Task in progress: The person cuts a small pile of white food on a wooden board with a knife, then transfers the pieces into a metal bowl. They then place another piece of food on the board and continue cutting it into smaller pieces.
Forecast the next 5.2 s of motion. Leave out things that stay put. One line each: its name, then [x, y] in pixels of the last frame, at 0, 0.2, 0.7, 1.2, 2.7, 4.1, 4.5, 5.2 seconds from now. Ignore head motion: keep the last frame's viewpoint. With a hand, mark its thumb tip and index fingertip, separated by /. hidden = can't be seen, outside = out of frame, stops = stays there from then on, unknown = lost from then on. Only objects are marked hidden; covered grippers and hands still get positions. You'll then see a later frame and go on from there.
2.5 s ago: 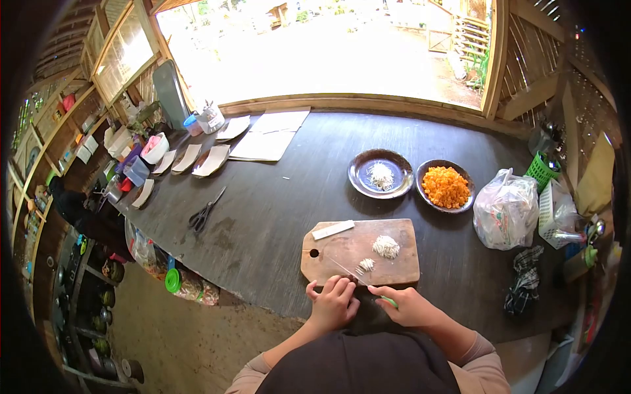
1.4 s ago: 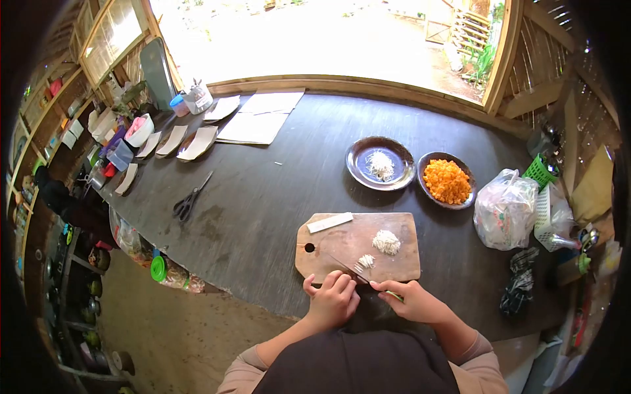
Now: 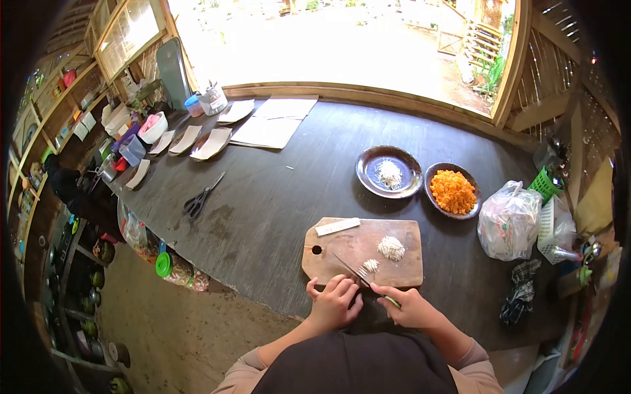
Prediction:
green-handled knife: [367, 282] [367, 282] [366, 282] [365, 282] [364, 288] [383, 273] [382, 276] [389, 275]
small bunch of white food slivers: [371, 265] [371, 265] [371, 265] [371, 265] [371, 265] [382, 255] hidden hidden
left hand: [359, 294]/[355, 285] [359, 294]/[355, 286] [360, 295]/[356, 287] [358, 296]/[356, 287] [358, 298]/[355, 286] [357, 298]/[356, 286] [358, 298]/[356, 286] [369, 267]/[367, 257]
right hand: [380, 302]/[373, 287] [381, 301]/[373, 287] [380, 301]/[373, 288] [376, 298]/[369, 285] [381, 305]/[373, 291] [396, 290]/[394, 277] stops

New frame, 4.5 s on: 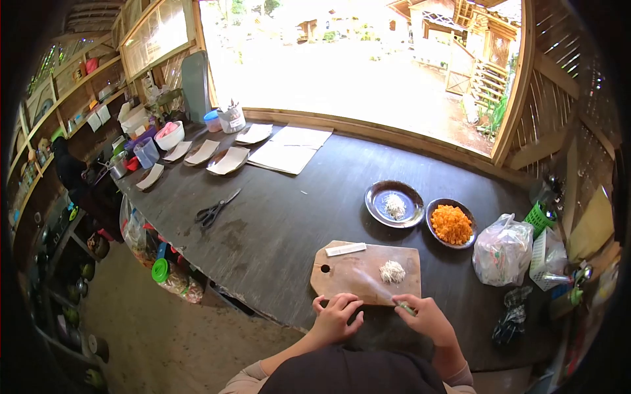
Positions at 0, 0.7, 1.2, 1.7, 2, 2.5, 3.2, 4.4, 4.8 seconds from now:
green-handled knife: [385, 294] [391, 293] [428, 288] [420, 287] [416, 288] [411, 289] [407, 292] [413, 282] [412, 272]
heap of shredded white food: [392, 272] [392, 272] [392, 272] [392, 272] [392, 272] [389, 269] [391, 265] [394, 257] [393, 250]
left hand: [361, 313]/[360, 302] [375, 283]/[374, 274] [382, 284]/[389, 265] [375, 308]/[394, 262] [373, 307]/[391, 259] [363, 300]/[387, 253] unknown
right hand: [398, 307]/[396, 296] [401, 305]/[399, 295] [429, 293]/[430, 279] [424, 294]/[423, 280] [420, 295]/[419, 282] [416, 296]/[415, 283] [412, 297]/[409, 284] [420, 290]/[416, 278] [419, 277]/[414, 266]

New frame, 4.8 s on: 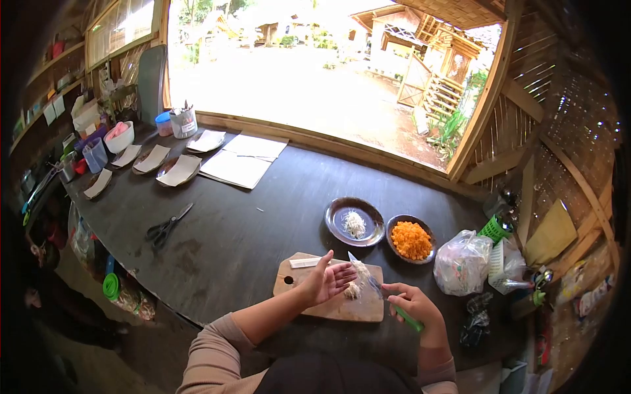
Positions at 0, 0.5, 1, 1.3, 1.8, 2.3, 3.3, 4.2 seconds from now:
green-handled knife: [382, 292] [381, 254] [379, 246] [382, 243] [383, 287] [375, 297] [370, 314] [378, 317]
heap of shredded white food: [361, 272] [357, 228] stops
left hand: [331, 247]/[352, 262] [325, 218]/[348, 233] [338, 214]/[345, 218] [343, 218]/[345, 219] [352, 266]/[353, 250] [341, 314]/[337, 280] [329, 276]/[330, 270] [329, 281]/[332, 271]
right hand: [390, 297]/[383, 285] [386, 255]/[380, 249] [381, 248]/[377, 236] [384, 249]/[383, 234] [397, 304]/[392, 292] [389, 312]/[384, 299] [386, 327]/[376, 313] [391, 325]/[382, 314]

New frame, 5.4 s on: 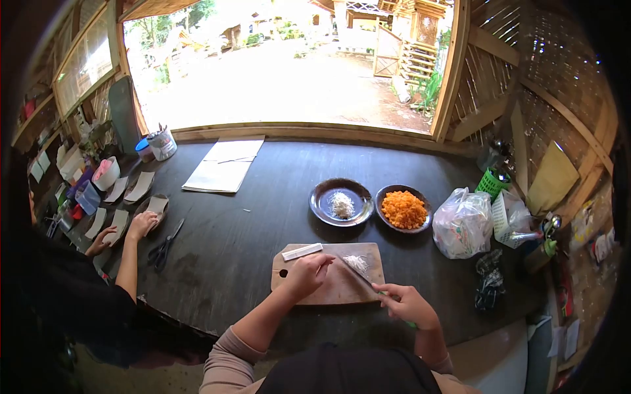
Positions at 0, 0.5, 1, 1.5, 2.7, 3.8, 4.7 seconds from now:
green-handled knife: [372, 286] [385, 282] [387, 282] [380, 287] [381, 283] [369, 223] [369, 216]
small bunch of white food slivers: [355, 264] [355, 264] [355, 263] [353, 264] [351, 259] [345, 201] [345, 206]
left hand: [327, 262]/[332, 257] [356, 291]/[346, 260] [359, 295]/[350, 263] [359, 294]/[350, 261] [318, 232]/[333, 231] [345, 204]/[344, 207] [340, 239]/[342, 238]
right hand: [380, 298]/[372, 286] [393, 291]/[389, 279] [394, 285]/[389, 276] [388, 290]/[382, 280] [390, 285]/[382, 276] [375, 231]/[370, 215] [373, 230]/[371, 211]

